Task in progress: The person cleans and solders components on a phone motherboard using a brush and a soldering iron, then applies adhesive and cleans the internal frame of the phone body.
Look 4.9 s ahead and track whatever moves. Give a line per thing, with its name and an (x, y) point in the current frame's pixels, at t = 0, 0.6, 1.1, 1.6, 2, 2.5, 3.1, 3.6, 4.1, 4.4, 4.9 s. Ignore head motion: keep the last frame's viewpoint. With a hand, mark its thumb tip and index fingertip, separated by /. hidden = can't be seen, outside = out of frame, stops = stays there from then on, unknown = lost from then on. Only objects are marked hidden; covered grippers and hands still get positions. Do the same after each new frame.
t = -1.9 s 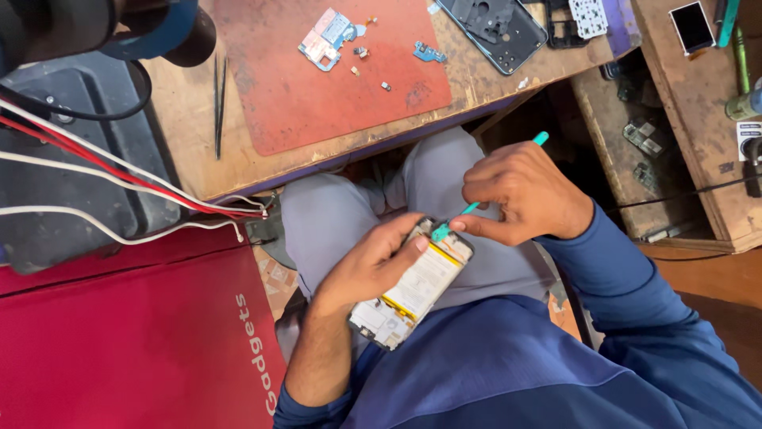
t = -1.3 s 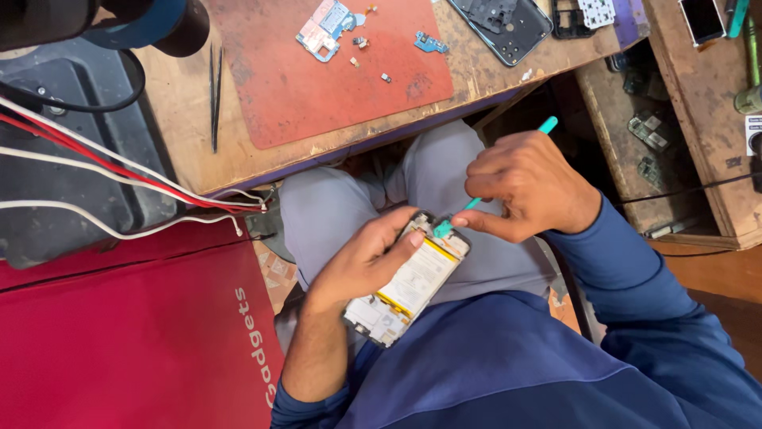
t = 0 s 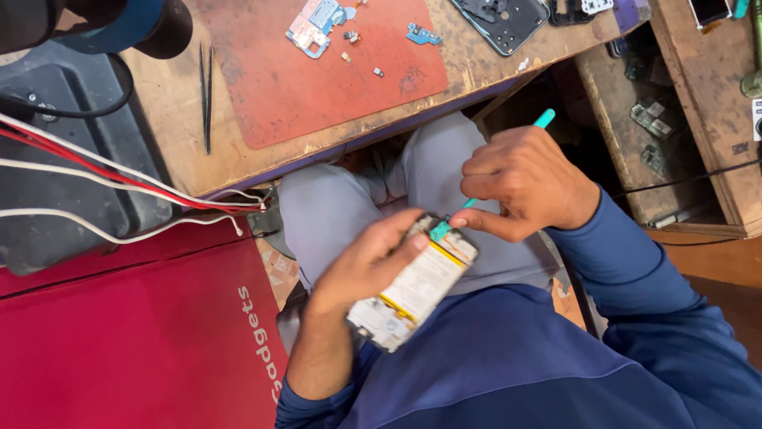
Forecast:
opened phone body with battery: (412, 281) (418, 283) (404, 277) (400, 275) (404, 279) (391, 274) (286, 152) (267, 82) (254, 95) stops
teal toothbrush: (476, 197) (476, 199) (468, 201) (478, 190) (460, 193) (508, 134) outside outside stops
phone motherboard: (316, 25) (316, 25) (316, 25) (316, 25) (316, 25) (316, 25) (316, 25) (316, 25) (316, 25) outside hidden
left hand: (428, 240)/(440, 236) (434, 240)/(446, 238) (420, 235)/(436, 232) (417, 235)/(432, 233) (423, 238)/(434, 234) (404, 232)/(423, 225) (279, 133)/(256, 84) (277, 60)/(227, 12) (312, 34)/outside (333, 19)/outside (324, 40)/(317, 24)
right hand: (455, 229)/(494, 201) (458, 231)/(497, 201) (454, 230)/(491, 200) (452, 222)/(486, 195) (443, 218)/(479, 192) (474, 146)/(505, 137) outside (371, 30)/(375, 19) (398, 40)/(395, 29) (402, 28)/(401, 19) (433, 70)/(435, 53)

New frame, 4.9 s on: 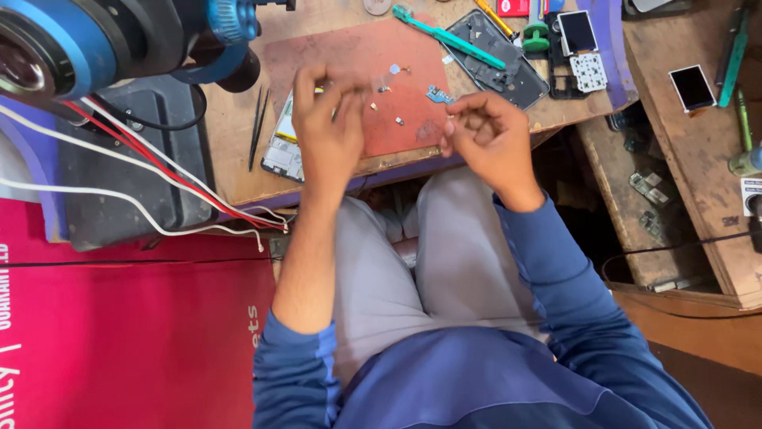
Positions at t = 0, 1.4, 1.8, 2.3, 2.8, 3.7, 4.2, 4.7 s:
phone motherboard: hidden (437, 239) (459, 225) (446, 225) (454, 230) (402, 204) (355, 174) (359, 174)
tiny beige camera module: (373, 106) (373, 106) (373, 106) (373, 106) (373, 106) (373, 106) (373, 106) (399, 141)
left hand: (360, 95)/(356, 82) (418, 213)/(415, 194) (432, 216)/(429, 190) (431, 223)/(433, 211) (434, 230)/(435, 220) (387, 195)/(386, 188) (339, 174)/(335, 155) (350, 179)/(342, 154)
right hand: (449, 126)/(451, 113) (453, 214)/(455, 196) (454, 211)/(465, 197) (450, 218)/(452, 205) (449, 229)/(449, 221) (450, 171)/(451, 154) (392, 92)/(383, 82) (389, 108)/(392, 102)

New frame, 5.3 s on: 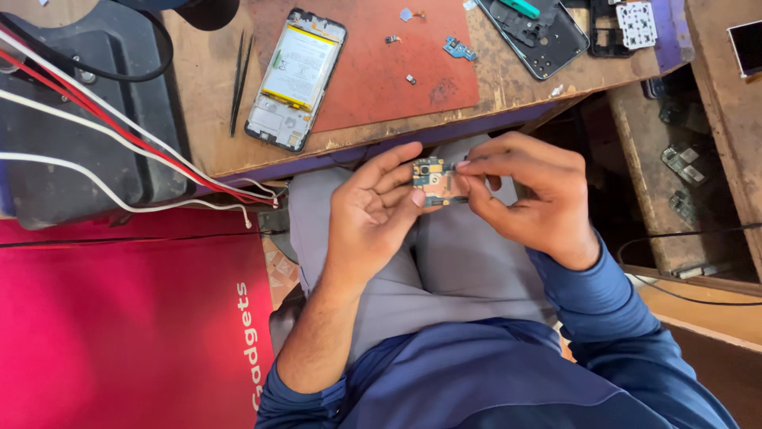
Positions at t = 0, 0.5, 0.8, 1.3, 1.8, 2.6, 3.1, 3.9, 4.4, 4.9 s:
phone motherboard: (441, 182) (451, 188) (455, 191) (456, 191) (472, 200) (393, 156) (426, 174) (444, 188) (448, 209) (466, 214)
tiny beige camera module: (460, 166) (451, 187) hidden hidden hidden hidden hidden hidden hidden hidden
tiny square camera module: (410, 80) (410, 80) (410, 80) (410, 80) (410, 80) (410, 78) (452, 144) (445, 176) hidden hidden
left hand: (420, 192)/(416, 146) (443, 211)/(442, 158) (443, 208)/(446, 163) (444, 210)/(450, 167) (439, 213)/(442, 170) (372, 162)/(370, 129) (400, 177)/(403, 146) (436, 197)/(435, 162) (443, 211)/(445, 187) (457, 221)/(452, 197)
right hand: (467, 176)/(468, 161) (465, 200)/(458, 181) (465, 204)/(455, 190) (461, 206)/(452, 195) (466, 203)/(471, 170) (421, 82)/(418, 66) (462, 141)/(461, 135) (449, 185)/(453, 166) (451, 213)/(458, 190) (471, 213)/(476, 185)

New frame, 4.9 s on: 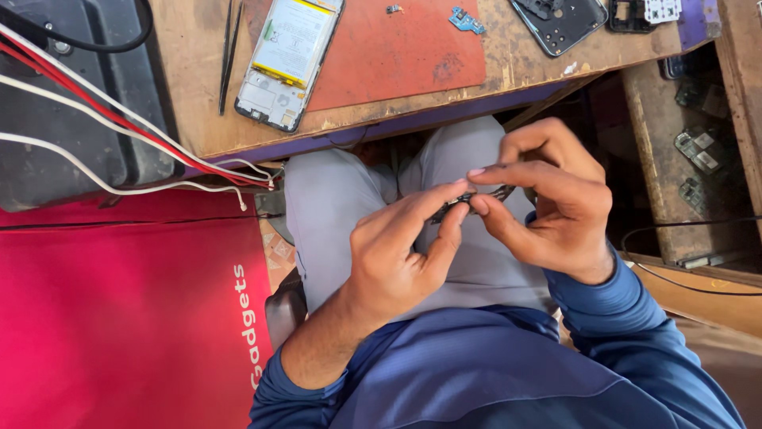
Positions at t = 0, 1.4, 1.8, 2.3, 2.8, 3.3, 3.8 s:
phone motherboard: (469, 200) (482, 207) (474, 203) (478, 213) (486, 220) (389, 150) (389, 153)
left hand: (459, 208)/(455, 182) (479, 214)/(471, 199) (470, 210)/(463, 193) (476, 222)/(463, 203) (480, 230)/(473, 209) (387, 147)/(381, 122) (398, 149)/(372, 108)
right hand: (475, 200)/(481, 169) (486, 200)/(492, 188) (483, 204)/(479, 186) (487, 213)/(485, 194) (486, 213)/(492, 203) (423, 25)/(420, 14) (443, 44)/(448, 39)

